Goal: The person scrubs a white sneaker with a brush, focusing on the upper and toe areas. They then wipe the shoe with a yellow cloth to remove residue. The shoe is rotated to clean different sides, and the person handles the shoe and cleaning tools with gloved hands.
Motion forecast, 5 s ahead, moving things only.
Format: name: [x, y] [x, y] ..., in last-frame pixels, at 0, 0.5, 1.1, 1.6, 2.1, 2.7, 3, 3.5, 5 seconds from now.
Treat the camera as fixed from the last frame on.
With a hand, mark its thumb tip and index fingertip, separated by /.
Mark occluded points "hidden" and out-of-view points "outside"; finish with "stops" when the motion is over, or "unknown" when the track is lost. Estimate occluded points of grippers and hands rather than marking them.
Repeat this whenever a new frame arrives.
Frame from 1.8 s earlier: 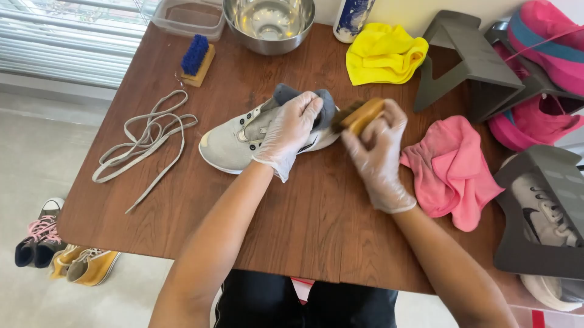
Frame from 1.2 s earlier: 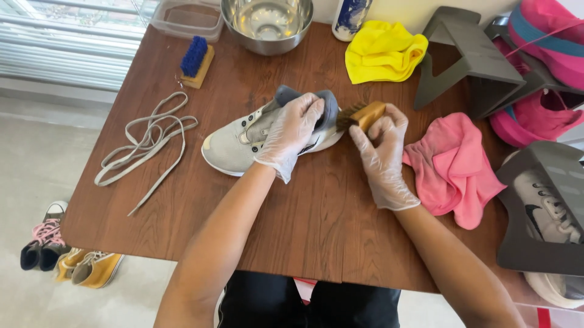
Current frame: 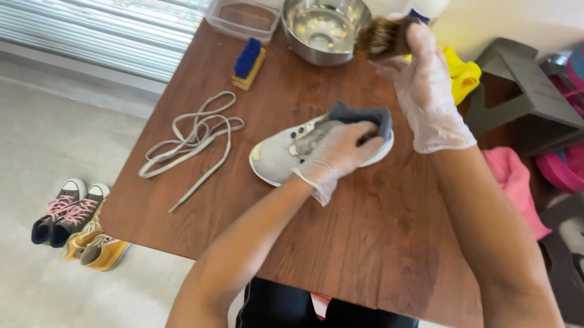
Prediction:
white sneaker with grey collar: [312, 146] [306, 150] [326, 157] [321, 156] [322, 144] [353, 169] [355, 168] [350, 163] [356, 167]
wooden brush with brown bristles: [386, 37] outside [263, 3] hidden hidden [456, 154] [437, 165] [398, 171] [438, 130]
left hand: [380, 139]/[372, 145] [370, 156]/[360, 155] [360, 158]/[353, 165] [371, 158]/[361, 163] [382, 167]/[375, 148] [399, 167]/[390, 158] [394, 154]/[390, 156] [389, 148]/[392, 144] [397, 156]/[398, 152]
right hand: [414, 29]/[395, 23] outside outside/[264, 0] unknown

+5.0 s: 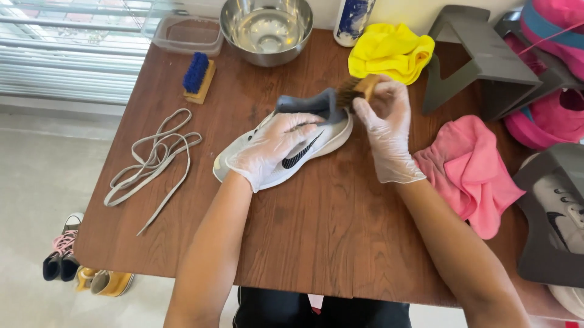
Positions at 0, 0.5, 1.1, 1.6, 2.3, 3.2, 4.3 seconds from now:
wooden brush with brown bristles: [358, 92] [327, 147] [358, 102] [343, 119] [356, 106] [359, 113] [338, 118]
left hand: [322, 125]/[329, 121] [319, 115]/[323, 110] [318, 117]/[321, 116] [321, 113]/[326, 113] [318, 115]/[321, 112] [324, 142]/[307, 132] [299, 111]/[289, 134]
right hand: [346, 107]/[371, 93] [314, 171]/[340, 145] [341, 127]/[367, 118] [331, 141]/[355, 136] [336, 131]/[362, 134] [353, 130]/[378, 133] [322, 147]/[351, 143]

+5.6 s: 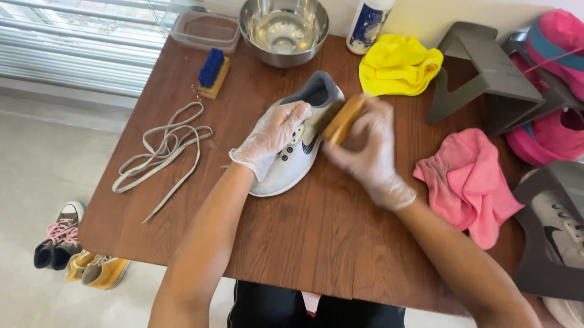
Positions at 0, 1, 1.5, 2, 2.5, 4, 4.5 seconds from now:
wooden brush with brown bristles: [340, 120] [314, 154] [353, 105] [300, 187] [330, 140] [289, 193] [289, 197]
left hand: [309, 108]/[308, 124] [308, 105]/[310, 119] [309, 106]/[308, 124] [310, 103]/[311, 115] [308, 103]/[309, 112] [307, 103]/[305, 122] [308, 103]/[306, 123]
right hand: [316, 155]/[351, 143] [305, 170]/[339, 156] [330, 132]/[364, 128] [295, 207]/[326, 188] [313, 168]/[349, 159] [288, 214]/[320, 193] [288, 220]/[320, 203]

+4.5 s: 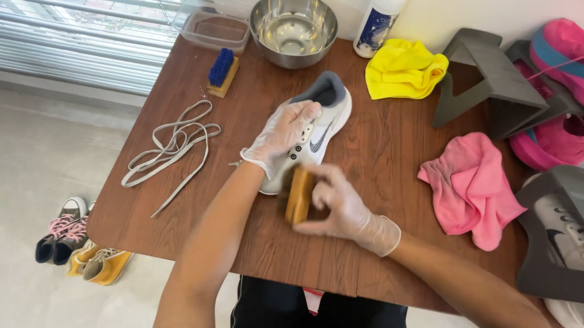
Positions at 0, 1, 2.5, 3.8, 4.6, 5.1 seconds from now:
wooden brush with brown bristles: [297, 194] [307, 166] [332, 155] [375, 92] [320, 166] [353, 113]
right hand: [295, 217]/[326, 200] [297, 193]/[327, 182] [324, 172]/[358, 164] [353, 113]/[387, 119] [316, 197]/[339, 162] [335, 133]/[369, 141]

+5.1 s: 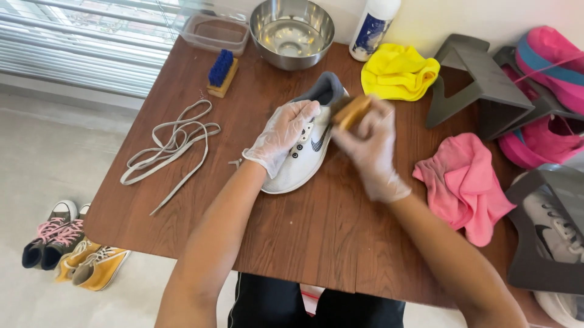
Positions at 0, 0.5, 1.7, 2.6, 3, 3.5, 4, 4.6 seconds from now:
wooden brush with brown bristles: [349, 112] [381, 98] [306, 172] [317, 146] [324, 138] [342, 137] [298, 202] [349, 131]
left hand: [318, 104]/[313, 124] [325, 113]/[318, 133] [320, 105]/[317, 122] [319, 105]/[318, 122] [314, 95]/[320, 110] [325, 111]/[323, 116] [318, 109]/[317, 116] [319, 111]/[318, 114]
right hand: [332, 131]/[365, 140] [358, 115]/[394, 127] [302, 193]/[335, 174] [312, 171]/[347, 165] [317, 164]/[350, 160] [331, 166]/[362, 159] [301, 226]/[327, 207] [331, 161]/[364, 156]

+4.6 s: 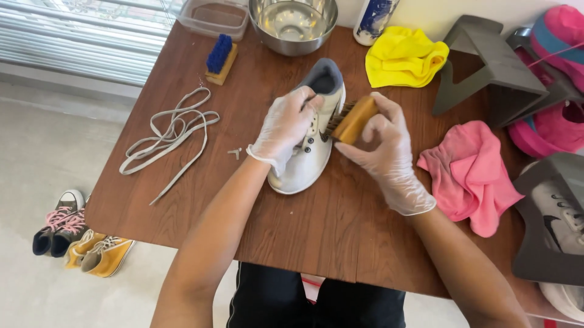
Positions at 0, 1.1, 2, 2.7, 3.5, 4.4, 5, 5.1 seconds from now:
white sneaker with grey collar: [308, 128] [317, 129] [318, 130] [321, 126] [321, 127] [325, 133] [324, 130] [322, 128]
wooden brush with brown bristles: [352, 119] [342, 150] [343, 140] [323, 176] [358, 130] [352, 137] [362, 107] [347, 150]
left hand: [322, 99]/[321, 101] [337, 103]/[330, 98] [337, 104]/[330, 99] [338, 104]/[331, 99] [334, 99]/[329, 94] [349, 99]/[338, 105] stops
right hand: [334, 150]/[368, 144] [335, 178]/[368, 164] [332, 172]/[365, 156] [322, 205]/[352, 183] [342, 163]/[374, 149] [342, 167]/[370, 163] [354, 131]/[376, 110] [347, 177]/[373, 160]

